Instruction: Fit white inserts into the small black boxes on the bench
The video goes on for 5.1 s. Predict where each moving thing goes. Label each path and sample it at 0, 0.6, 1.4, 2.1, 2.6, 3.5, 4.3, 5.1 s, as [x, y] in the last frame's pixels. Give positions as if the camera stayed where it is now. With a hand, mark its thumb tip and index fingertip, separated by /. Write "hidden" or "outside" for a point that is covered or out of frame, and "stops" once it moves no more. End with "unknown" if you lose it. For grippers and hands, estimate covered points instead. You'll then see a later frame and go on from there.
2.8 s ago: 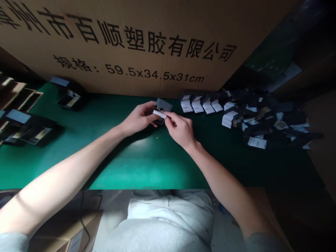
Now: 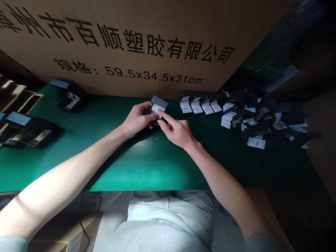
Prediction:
left hand: [161, 117]/[159, 113] [160, 117]/[163, 113] [160, 119]/[162, 115] [160, 116]/[161, 112] [159, 116]/[159, 111] [157, 115]/[157, 109] [154, 114]/[152, 109] [155, 113]/[150, 108]

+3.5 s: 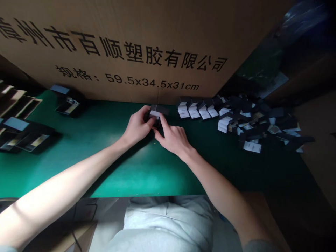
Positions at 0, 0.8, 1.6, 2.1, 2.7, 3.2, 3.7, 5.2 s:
left hand: [156, 119]/[156, 115] [153, 119]/[151, 114] [154, 118]/[149, 113] [154, 118]/[156, 113] [154, 118]/[156, 113] [152, 118]/[156, 105] [154, 119]/[156, 108] [153, 119]/[156, 109]

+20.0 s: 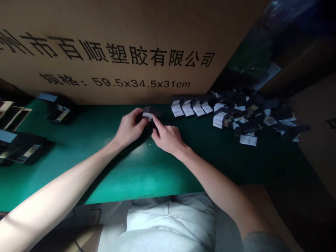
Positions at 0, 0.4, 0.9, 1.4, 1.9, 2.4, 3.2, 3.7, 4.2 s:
right hand: [155, 130]/[152, 114] [155, 130]/[152, 113] [156, 130]/[152, 114] [156, 130]/[152, 113] [155, 130]/[150, 115] [225, 112]/[219, 107] [271, 130]/[270, 125] [268, 122]/[265, 119] unknown

